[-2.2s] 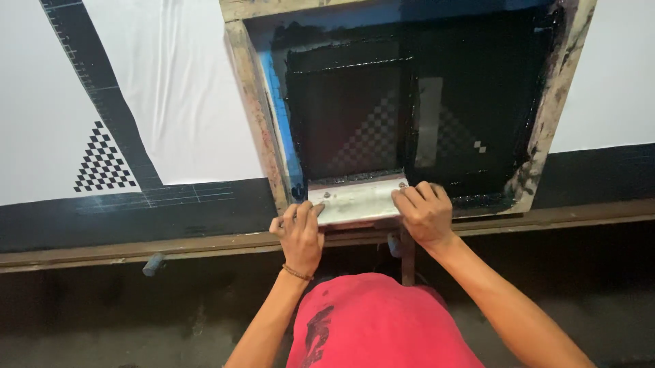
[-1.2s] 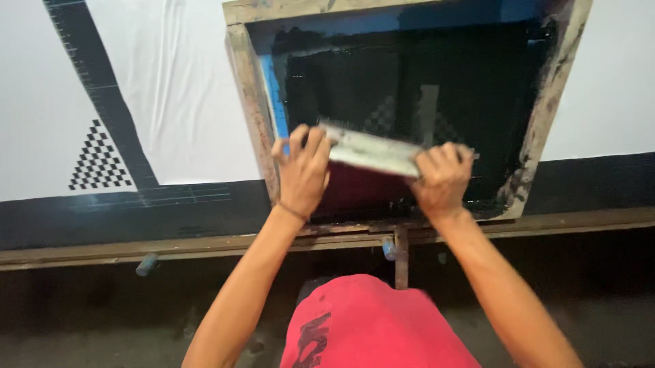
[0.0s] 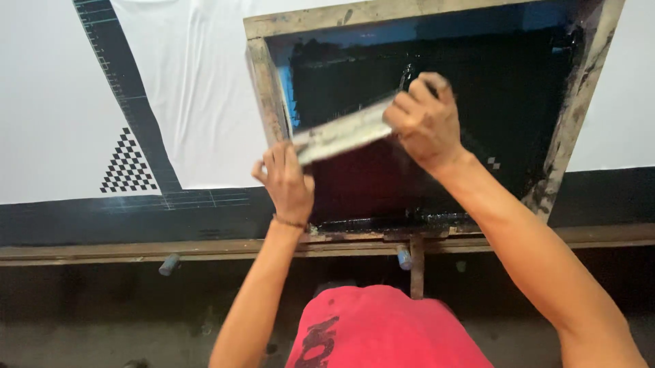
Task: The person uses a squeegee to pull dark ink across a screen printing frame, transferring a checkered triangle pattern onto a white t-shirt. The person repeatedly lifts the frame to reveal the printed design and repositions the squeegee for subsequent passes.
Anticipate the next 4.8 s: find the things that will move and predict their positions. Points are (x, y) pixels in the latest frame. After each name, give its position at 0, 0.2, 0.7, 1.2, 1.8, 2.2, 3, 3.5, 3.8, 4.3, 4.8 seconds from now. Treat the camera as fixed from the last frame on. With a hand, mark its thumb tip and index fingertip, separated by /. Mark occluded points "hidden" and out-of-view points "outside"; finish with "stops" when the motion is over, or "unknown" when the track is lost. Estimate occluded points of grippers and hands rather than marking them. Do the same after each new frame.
metal squeegee: (346, 132) (355, 176) (369, 181) (372, 99) (371, 213) (372, 93) (372, 216) (374, 236) (373, 242) stops
left hand: (298, 174)/(298, 158) (308, 208)/(315, 198) (320, 205)/(325, 189) (309, 137)/(317, 117) (325, 225)/(330, 216) (306, 125)/(318, 106) (322, 231)/(335, 220) (331, 254)/(336, 242) (347, 265)/(333, 242) (290, 204)/(281, 191) (291, 205)/(283, 195)
right hand: (393, 106)/(397, 119) (394, 160)/(399, 168) (415, 166)/(422, 173) (403, 99)/(425, 99) (407, 205)/(412, 209) (408, 83)/(423, 91) (409, 213)/(411, 215) (411, 238)/(410, 237) (398, 263)/(409, 241) (574, 192)/(566, 180) (590, 191)/(563, 176)

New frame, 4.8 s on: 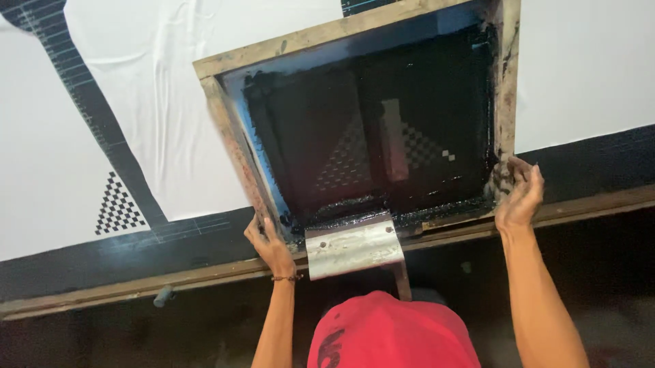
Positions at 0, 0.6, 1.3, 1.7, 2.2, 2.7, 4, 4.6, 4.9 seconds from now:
metal squeegee: (353, 246) (349, 243) (359, 243) (366, 255) (363, 255) (365, 265) (333, 316) (337, 316) (338, 316)
wooden screen printing frame: (370, 130) (368, 110) (379, 89) (386, 103) (387, 121) (387, 131) (316, 197) (336, 179) (334, 180)
left hand: (264, 221)/(258, 213) (254, 220)/(245, 210) (254, 215)/(246, 204) (266, 227)/(256, 215) (266, 225)/(252, 210) (262, 235)/(250, 216) (153, 286)/(186, 253) (205, 229)/(224, 227) (205, 228)/(219, 219)
right hand: (537, 168)/(513, 159) (545, 158)/(511, 155) (606, 156)/(563, 148) (610, 170)/(574, 162) (603, 164)/(567, 158) (606, 168)/(565, 162) outside/(316, 333) (338, 359)/(319, 330) (342, 358)/(321, 329)

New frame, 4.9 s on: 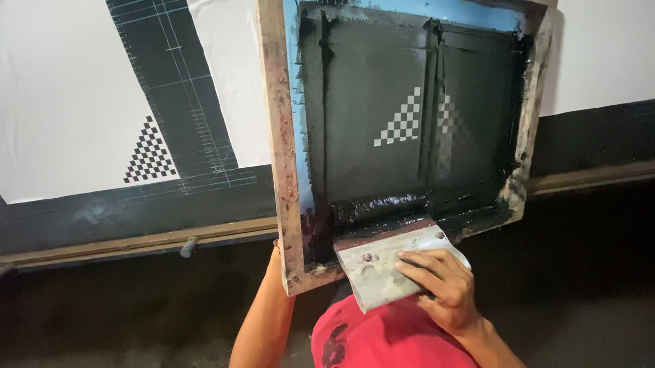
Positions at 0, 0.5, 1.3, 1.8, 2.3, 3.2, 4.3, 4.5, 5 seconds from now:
metal squeegee: (399, 264) (398, 263) (390, 256) (385, 251) (390, 207) (417, 203) (421, 202) stops
wooden screen printing frame: (412, 125) (413, 124) (420, 128) (419, 126) (418, 82) (438, 93) stops
left hand: (269, 178)/(280, 172) (264, 179)/(268, 158) (288, 197)/(270, 167) (280, 177)/(268, 157) (285, 152)/(278, 137) (316, 161)/(310, 146) (316, 163)/(312, 152) stops
right hand: (418, 292)/(397, 266) (418, 292)/(397, 266) (395, 301)/(398, 254) (592, 176)/(569, 162) (586, 127)/(569, 118) (585, 131)/(573, 119) (593, 118)/(572, 110) stops

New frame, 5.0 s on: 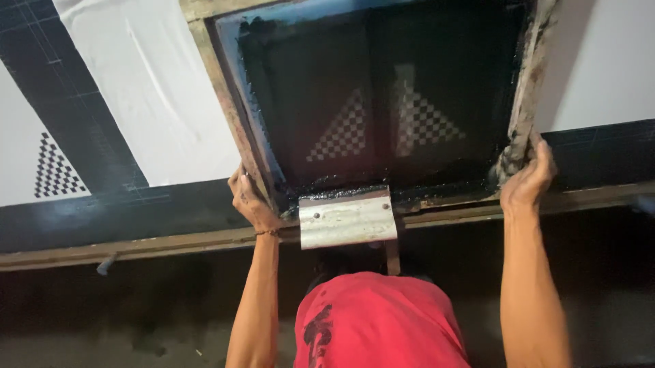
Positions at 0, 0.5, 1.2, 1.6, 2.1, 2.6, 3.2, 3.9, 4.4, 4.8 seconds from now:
metal squeegee: (347, 220) (345, 217) (346, 218) (345, 219) (346, 221) (338, 206) (328, 181) (321, 195) (317, 191) (330, 99)
left hand: (239, 177)/(242, 161) (237, 178)/(239, 160) (237, 176)/(242, 160) (237, 177)/(242, 160) (304, 225)/(289, 207) (307, 218)/(303, 206) (293, 191)/(284, 182) (290, 213)/(277, 204) (285, 202)/(279, 187) (281, 119)/(279, 106)
right hand: (541, 143)/(531, 125) (538, 142)/(531, 127) (540, 139)/(529, 125) (536, 138)/(529, 126) (389, 240)/(394, 200) (368, 211)/(378, 196) (349, 180)/(375, 173) (351, 198)/(367, 185) (340, 194)/(363, 188) (377, 76)/(388, 84)

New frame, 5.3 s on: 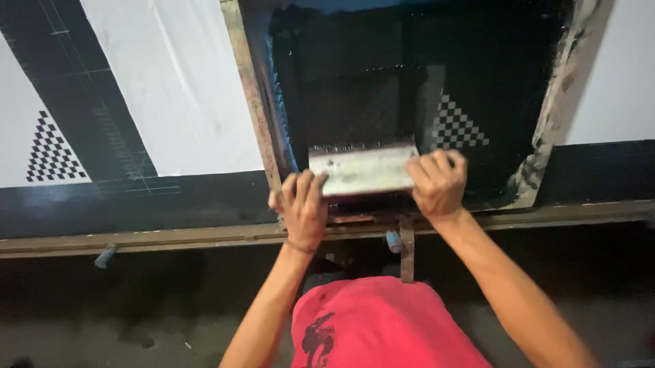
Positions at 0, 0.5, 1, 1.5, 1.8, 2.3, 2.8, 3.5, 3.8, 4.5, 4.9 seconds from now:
metal squeegee: (364, 171) (364, 102) (362, 190) (360, 82) (360, 159) (361, 137) (360, 123) (363, 197) (362, 218) (364, 225) (364, 225)
left hand: (319, 186)/(324, 178) (304, 123)/(314, 113) (324, 207)/(325, 194) (298, 107)/(306, 91) (311, 172)/(319, 165) (303, 145)/(312, 141) (305, 130)/(313, 127) (318, 210)/(322, 206) (325, 230)/(326, 224) (270, 187)/(265, 173) (272, 188)/(264, 174)
right hand: (415, 170)/(411, 173) (424, 91)/(421, 104) (412, 187)/(410, 191) (395, 84)/(417, 75) (409, 157)/(406, 160) (418, 126)/(415, 131) (409, 109)/(411, 120) (414, 197)/(408, 199) (409, 220)/(405, 218) (577, 170)/(572, 154) (571, 167)/(558, 153)

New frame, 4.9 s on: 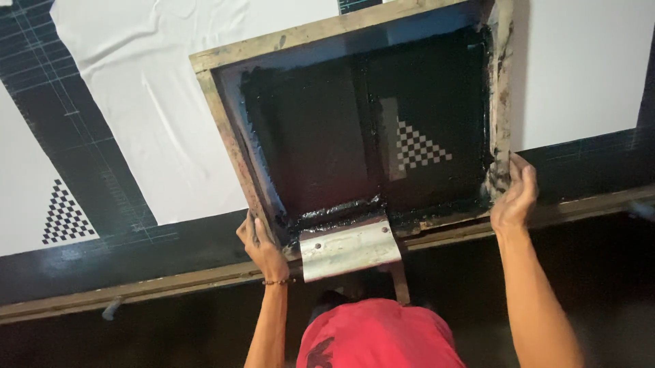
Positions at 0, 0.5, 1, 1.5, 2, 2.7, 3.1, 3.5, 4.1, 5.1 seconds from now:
metal squeegee: (349, 248) (354, 249) (357, 248) (357, 248) (358, 247) (360, 248) (360, 250) (359, 251) (374, 260) (383, 262)
wooden screen printing frame: (366, 131) (368, 130) (371, 123) (374, 123) (378, 124) (384, 123) (376, 127) (367, 136) (368, 142) (372, 143)
left hand: (256, 223)/(249, 212) (257, 223)/(253, 208) (262, 219)/(257, 207) (261, 218)/(255, 206) (260, 221)/(256, 208) (270, 221)/(258, 206) (263, 221)/(256, 205) (239, 216)/(255, 203) (234, 198)/(270, 191) (276, 160)/(303, 165)
right hand: (524, 170)/(512, 159) (539, 162)/(517, 154) (550, 167)/(523, 161) (549, 169)/(522, 162) (555, 166)/(529, 169) (547, 153)/(525, 157) (539, 153)/(525, 152) (358, 230)/(351, 214) (270, 274)/(272, 272) (271, 273)/(275, 278)

